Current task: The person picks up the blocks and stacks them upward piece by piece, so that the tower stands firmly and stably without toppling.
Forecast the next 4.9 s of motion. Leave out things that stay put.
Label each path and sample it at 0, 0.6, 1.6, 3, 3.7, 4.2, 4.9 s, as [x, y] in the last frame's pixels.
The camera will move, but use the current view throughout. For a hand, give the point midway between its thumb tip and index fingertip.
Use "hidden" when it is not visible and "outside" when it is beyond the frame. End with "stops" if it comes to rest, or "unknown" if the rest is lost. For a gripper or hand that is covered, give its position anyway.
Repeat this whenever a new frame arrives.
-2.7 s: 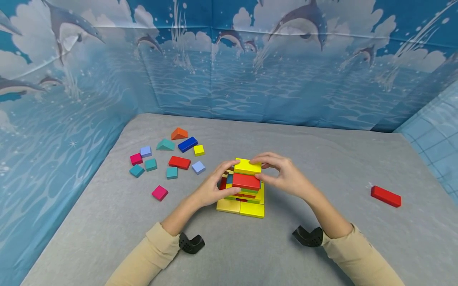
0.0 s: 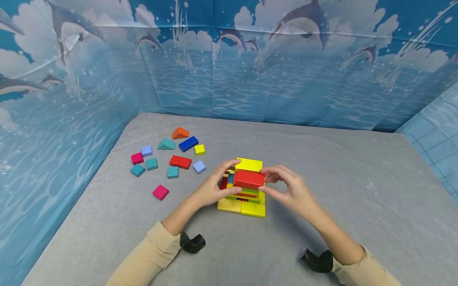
light blue square block: [200, 167] [200, 167] [200, 167] [240, 159] [243, 162] stops
left hand: [247, 174] [247, 172] [223, 158] [246, 160] [250, 164] [251, 164] [215, 147]
right hand: [268, 182] [267, 176] [261, 174] [261, 174] unknown

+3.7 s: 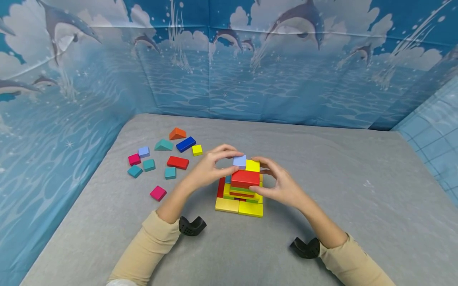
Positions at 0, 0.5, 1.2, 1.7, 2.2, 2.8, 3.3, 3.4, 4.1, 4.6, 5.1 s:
yellow square block: [197, 150] [197, 150] [197, 150] [197, 150] [206, 144] [253, 157] [254, 161] stops
left hand: [247, 163] [248, 163] [212, 147] [206, 152] [214, 144] [259, 158] [261, 162] [261, 163] [258, 163] [257, 162] [199, 168]

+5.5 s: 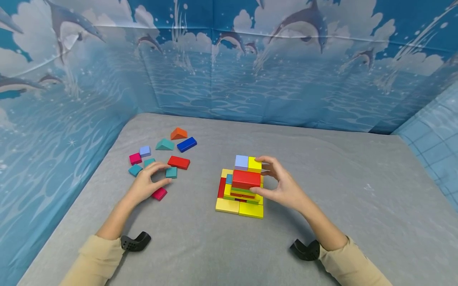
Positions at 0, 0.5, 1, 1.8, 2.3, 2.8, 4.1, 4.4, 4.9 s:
teal square block: [171, 172] [176, 169] [225, 174] [241, 175] stops
magenta square block: [160, 194] [160, 194] [160, 194] [160, 194] [160, 194] [160, 194] [160, 192] [177, 183] [240, 173]
left hand: [178, 173] [183, 171] [231, 177] [246, 178] [247, 179] [247, 177] [168, 193] [184, 185] [245, 178]

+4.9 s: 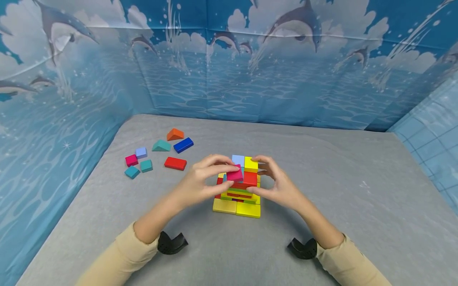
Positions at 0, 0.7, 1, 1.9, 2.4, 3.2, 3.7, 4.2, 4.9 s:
magenta square block: [235, 173] [251, 177] stops
teal square block: [146, 166] [146, 166] [146, 166] [146, 166] [146, 166] [146, 166] [185, 150] [234, 157] [238, 160]
left hand: [241, 178] [260, 181] [259, 182] [252, 170] [211, 154] [155, 164] [194, 152] [243, 159] [248, 160]

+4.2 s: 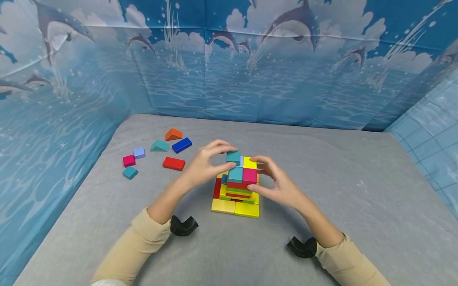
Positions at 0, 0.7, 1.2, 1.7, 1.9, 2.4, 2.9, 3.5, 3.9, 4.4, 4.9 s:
blue-teal square block: [130, 172] [130, 172] [130, 172] [130, 172] [130, 172] [134, 168] [200, 149] [251, 157] stops
left hand: [242, 159] [247, 159] [191, 152] [143, 166] [139, 171] [143, 167] [207, 150] [260, 158] [259, 161] [258, 160] [256, 158]

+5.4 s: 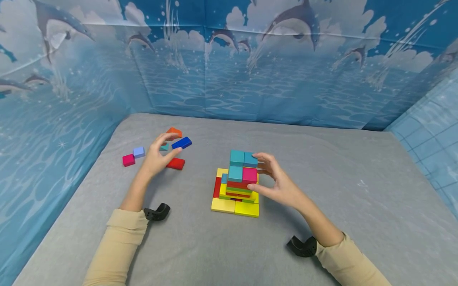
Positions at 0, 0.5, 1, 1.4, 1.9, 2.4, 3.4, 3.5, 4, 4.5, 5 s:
light blue square block: [139, 152] [139, 152] [145, 145] [191, 152] [228, 175] [236, 172] stops
left hand: [186, 142] [148, 151] [154, 145] [199, 155] [235, 179] [243, 177] [244, 175] [240, 172] [167, 150] [140, 160] [138, 158]

